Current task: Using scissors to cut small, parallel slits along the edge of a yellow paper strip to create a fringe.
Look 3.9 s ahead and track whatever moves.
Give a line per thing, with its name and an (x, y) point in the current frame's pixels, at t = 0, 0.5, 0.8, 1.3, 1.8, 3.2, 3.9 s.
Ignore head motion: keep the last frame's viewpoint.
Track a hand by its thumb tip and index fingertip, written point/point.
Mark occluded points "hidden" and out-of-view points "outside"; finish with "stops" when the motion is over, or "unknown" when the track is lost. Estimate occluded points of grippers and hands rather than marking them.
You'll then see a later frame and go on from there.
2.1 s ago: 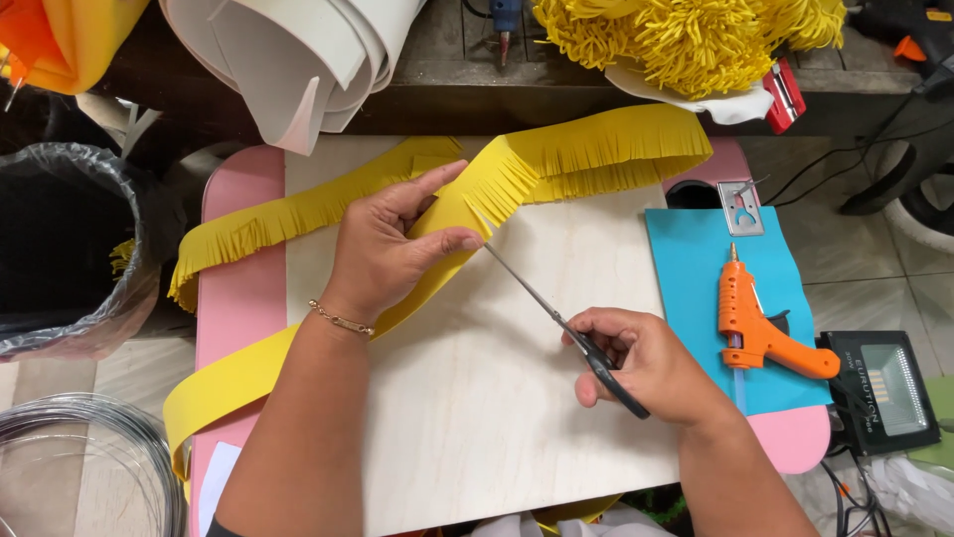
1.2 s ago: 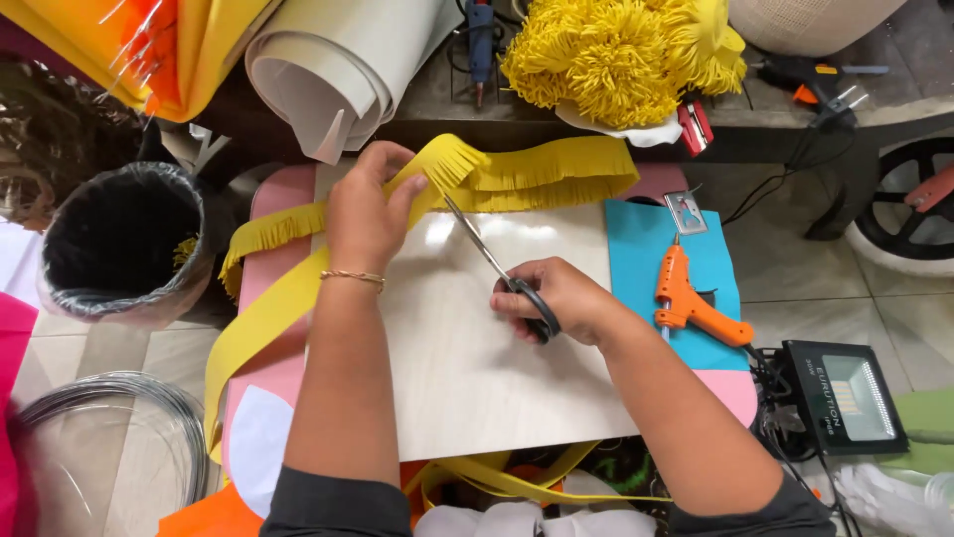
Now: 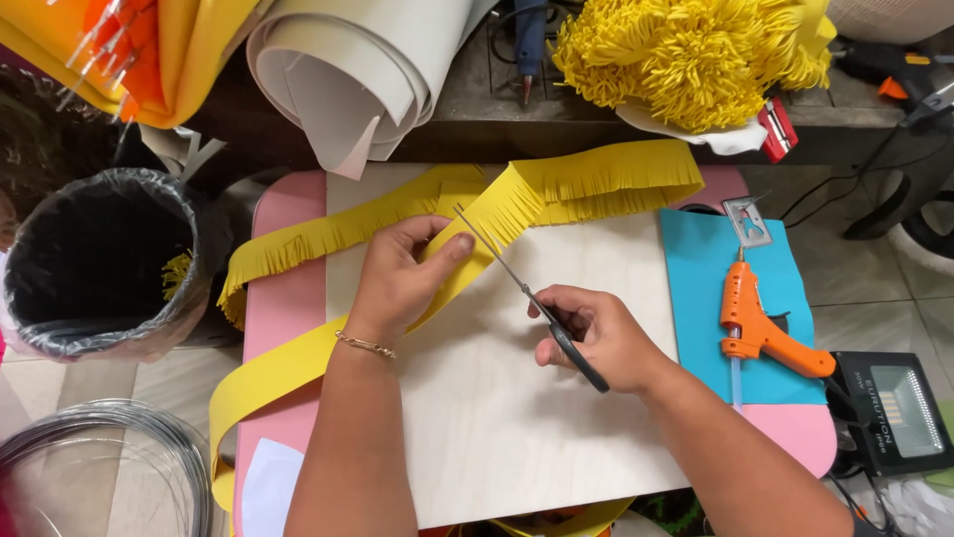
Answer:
long yellow fringed paper strip: (489, 218) (489, 216) (486, 217) (487, 213) (488, 210) (469, 201) (465, 199)
left hand: (471, 237)/(469, 233) (480, 242)/(474, 243) (480, 239)/(474, 241) (479, 241)/(474, 241) (476, 241)/(469, 243) (461, 230)/(456, 233) (454, 227)/(450, 226)
right hand: (524, 357)/(531, 324) (567, 367)/(533, 329) (556, 370)/(526, 323) (542, 362)/(531, 323) (539, 368)/(538, 330) (535, 372)/(535, 332) (531, 372)/(538, 332)

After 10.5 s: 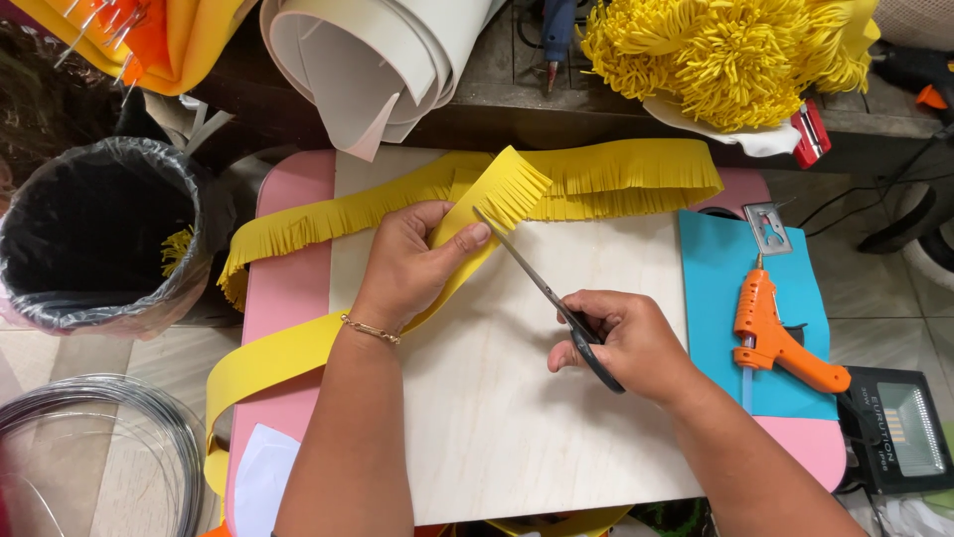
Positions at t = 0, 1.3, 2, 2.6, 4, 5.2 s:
left hand: (489, 228)/(483, 225) (495, 238)/(483, 232) (490, 233)/(485, 225) (485, 233)/(479, 227) (478, 221)/(471, 217) (470, 215)/(465, 215)

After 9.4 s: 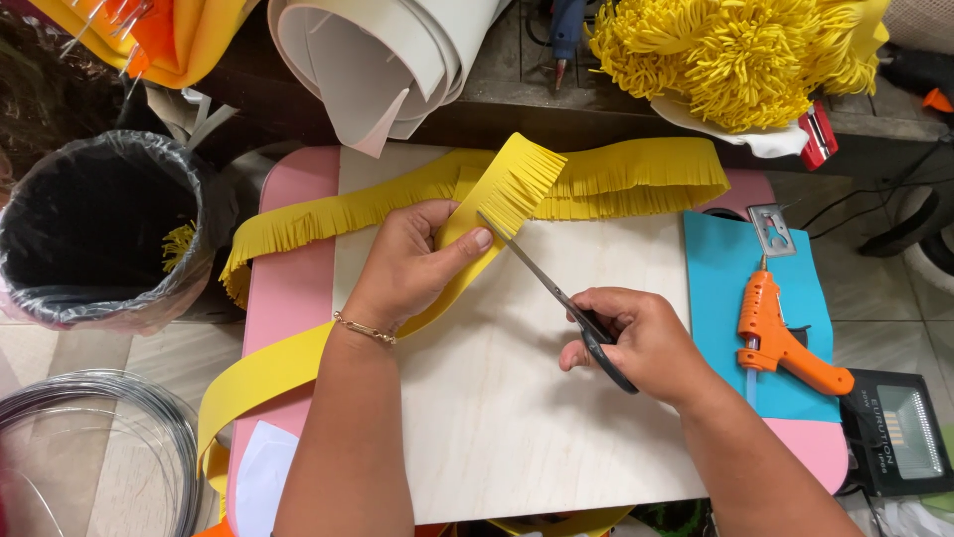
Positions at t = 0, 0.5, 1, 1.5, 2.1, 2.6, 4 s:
left hand: (490, 238)/(488, 226) (484, 234)/(475, 223) (476, 217)/(465, 208) (490, 231)/(478, 222) (486, 225)/(479, 220) (493, 236)/(483, 229) (490, 233)/(480, 226)

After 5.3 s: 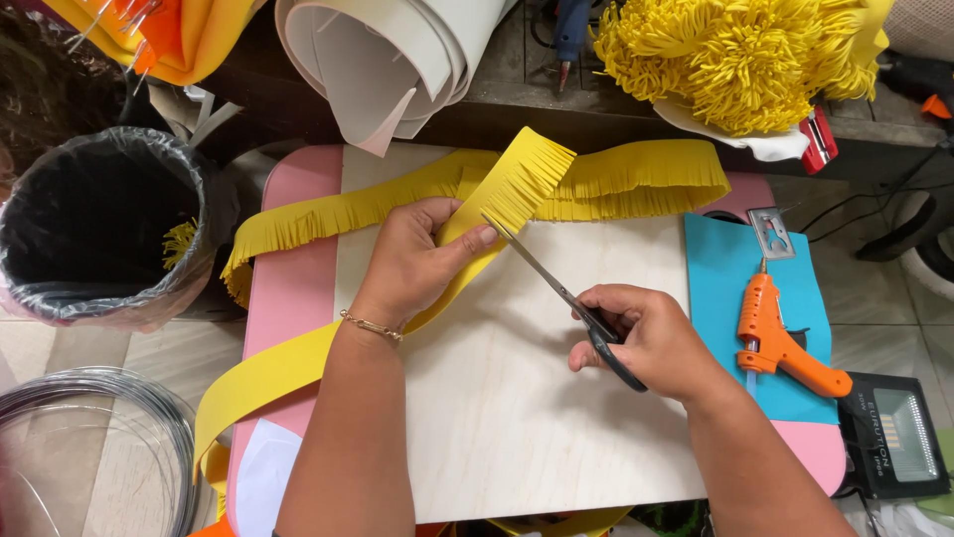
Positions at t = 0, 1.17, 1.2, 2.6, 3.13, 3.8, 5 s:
left hand: (489, 235)/(482, 226) (487, 235)/(484, 231) (488, 236)/(485, 231) (489, 224)/(485, 220) (496, 227)/(492, 223) (478, 217)/(475, 212) (494, 228)/(490, 225)

